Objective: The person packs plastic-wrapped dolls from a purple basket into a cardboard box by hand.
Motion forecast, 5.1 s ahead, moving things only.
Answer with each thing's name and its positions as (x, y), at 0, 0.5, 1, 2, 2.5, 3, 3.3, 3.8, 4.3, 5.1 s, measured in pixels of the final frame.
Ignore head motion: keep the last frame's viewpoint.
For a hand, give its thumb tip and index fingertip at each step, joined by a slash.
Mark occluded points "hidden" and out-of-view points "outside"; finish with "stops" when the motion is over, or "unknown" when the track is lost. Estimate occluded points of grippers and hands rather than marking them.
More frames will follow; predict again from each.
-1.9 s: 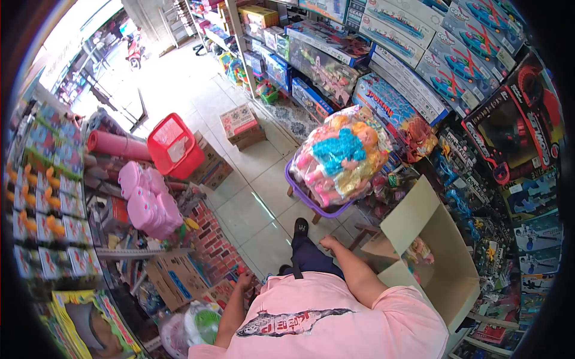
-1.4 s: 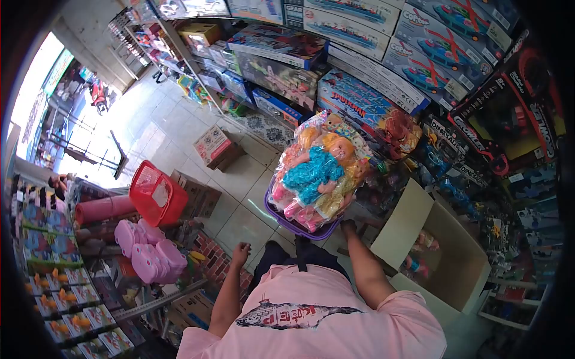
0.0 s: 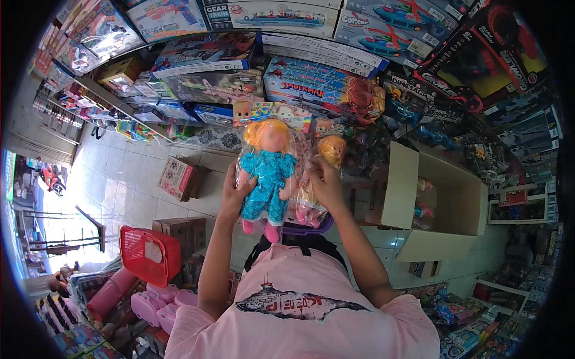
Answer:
bagged doll in turquoise dress: (267, 178) (264, 181) (262, 193) (265, 304) (316, 303) (412, 260) (443, 243) (435, 244) (424, 229) (450, 198)
bagged doll in gold dress: (316, 180) (319, 177) (327, 183) (318, 268) (379, 284) (472, 236) (502, 210) (446, 221) (422, 222) (427, 222)
left hand: (257, 180)/(248, 160) (256, 184)/(250, 170) (255, 198)/(245, 186) (266, 321)/(249, 312) (312, 318)/(300, 308) (417, 277)/(408, 264) (450, 255)/(443, 244) (445, 259)/(435, 250) (434, 241)/(422, 231) (451, 197)/(459, 188)
right hand: (307, 167)/(313, 163) (311, 186)/(337, 160) (339, 184)/(343, 167) (350, 243)/(313, 250) (403, 277)/(382, 267) (482, 238)/(476, 225) (507, 215)/(504, 201) (447, 221)/(441, 208) (429, 229)/(421, 216) (463, 203)/(461, 183)

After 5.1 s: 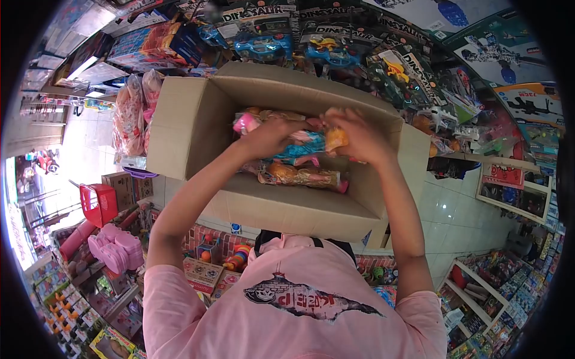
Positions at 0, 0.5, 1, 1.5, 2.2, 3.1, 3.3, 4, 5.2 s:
bagged doll in turquoise dress: (301, 142) (317, 156) (309, 135) stops
bagged baby doll in floral outfit: (131, 117) (131, 117) (131, 117) (131, 117) (131, 117) (131, 117) (131, 117) (131, 117) (103, 121)
left hand: (292, 140)/(313, 126) (302, 164)/(310, 145) (282, 167)/(283, 148) (254, 246)/(249, 246) (225, 253)/(228, 253) (201, 258)/(205, 261) (183, 248)/(188, 250) (104, 151)/(103, 142) (86, 133)/(90, 125)
right hand: (337, 154)/(329, 118) (337, 146)/(337, 144) (376, 157)/(373, 147) (374, 192)/(374, 191) (305, 218)/(308, 216) (236, 206)/(241, 206) (194, 186)/(198, 186) (136, 131)/(144, 121) (102, 143)/(102, 133)

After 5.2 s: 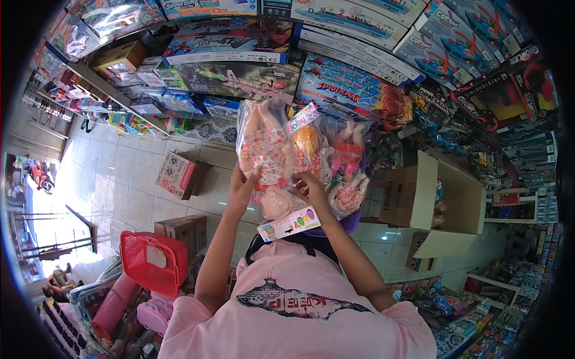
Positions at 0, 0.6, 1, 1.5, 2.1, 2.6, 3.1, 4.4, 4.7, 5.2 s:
bagged baby doll in floral outfit: (266, 157) (248, 175) (248, 184) (267, 238) (279, 300) (327, 303) (398, 273) (445, 243) (485, 204) (451, 216)
bagged blonde doll in orange floral dress: (308, 160) (307, 168) (343, 178) (353, 212) (354, 251) (401, 279) (473, 249) (440, 208) (497, 222) (497, 222)
left hand: (258, 170)/(254, 158) (237, 183)/(235, 176) (244, 200)/(244, 189) (273, 256)/(264, 242) (285, 321)/(281, 307) (339, 320)/(329, 306) (408, 291)/(390, 278) (448, 259)/(431, 253) (482, 221)/(479, 214) (453, 219)/(454, 206)
right hand: (292, 192)/(291, 178) (298, 191)/(327, 164) (358, 196)/(349, 174) (383, 223)/(352, 201) (376, 252)/(350, 242) (412, 282)/(396, 270) (477, 255)/(467, 235) (440, 213)/(434, 199) (491, 195)/(491, 177) (458, 221)/(456, 207)

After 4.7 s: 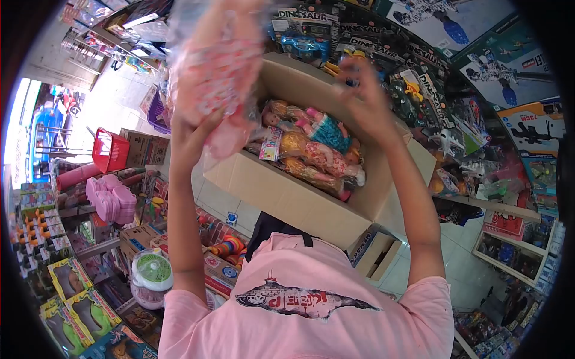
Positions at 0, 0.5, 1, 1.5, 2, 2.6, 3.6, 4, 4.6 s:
bagged baby doll in floral outfit: (218, 76) (315, 160) (313, 169) (320, 167) stops
left hand: (222, 114)/(217, 98) (304, 160)/(315, 141) (283, 167)/(286, 155) (269, 152)/(268, 144) (214, 221)/(215, 222) (210, 247)/(212, 250) (161, 189)/(165, 190) (142, 110)/(146, 109) (162, 108)/(168, 101)
right hand: (332, 94)/(345, 64) (334, 178)/(339, 154) (333, 192)/(339, 165) (314, 167)/(317, 147) (234, 214)/(235, 212) (280, 220)/(283, 222) (204, 142)/(207, 145) (192, 97)/(196, 97) (173, 113)/(180, 107)

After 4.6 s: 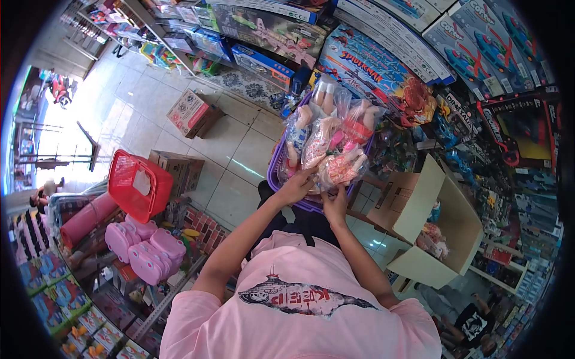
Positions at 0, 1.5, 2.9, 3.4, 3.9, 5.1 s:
small bagged doll with blue bow: (341, 168) (273, 196) (272, 310) (300, 326) (353, 340) (404, 337)
bagged baby doll in floral outfit: (318, 142) (318, 142) (303, 253) (338, 283) (379, 295) (434, 311)
left hand: (315, 180)/(315, 167) (259, 201)/(259, 189) (269, 318)/(259, 307) (301, 330)/(289, 318) (358, 339)/(341, 336) (404, 336)/(389, 336)
right hand: (326, 187)/(337, 182) (294, 193)/(298, 191) (325, 266)/(314, 255) (354, 291)/(341, 284) (390, 302)/(381, 299) (443, 318)/(437, 309)

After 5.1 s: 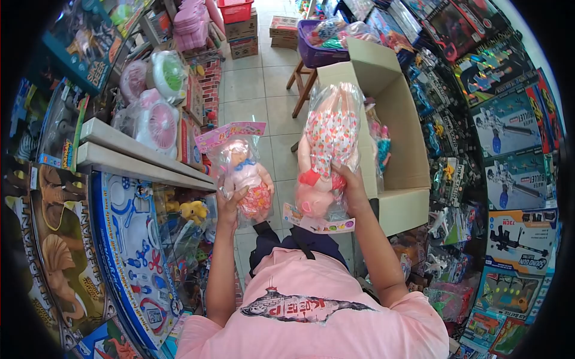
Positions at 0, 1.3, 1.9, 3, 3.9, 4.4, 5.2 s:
small bagged doll with blue bow: (245, 180) (387, 141) (382, 146) (398, 162) (406, 159) hidden hidden
bagged baby doll in floral outfit: (329, 144) (380, 137) stops
left hand: (245, 191)/(232, 171) (372, 149)/(344, 131) (368, 154)/(341, 137) (390, 159)/(388, 156) (301, 181)/(300, 174) (236, 259)/(234, 260) (215, 179)/(213, 183)
right hand: (337, 164)/(334, 150) (386, 137)/(383, 133) (373, 149)/(372, 150) (383, 151)/(384, 143) (345, 163)/(343, 155) (311, 213)/(315, 211) (274, 134)/(277, 137)

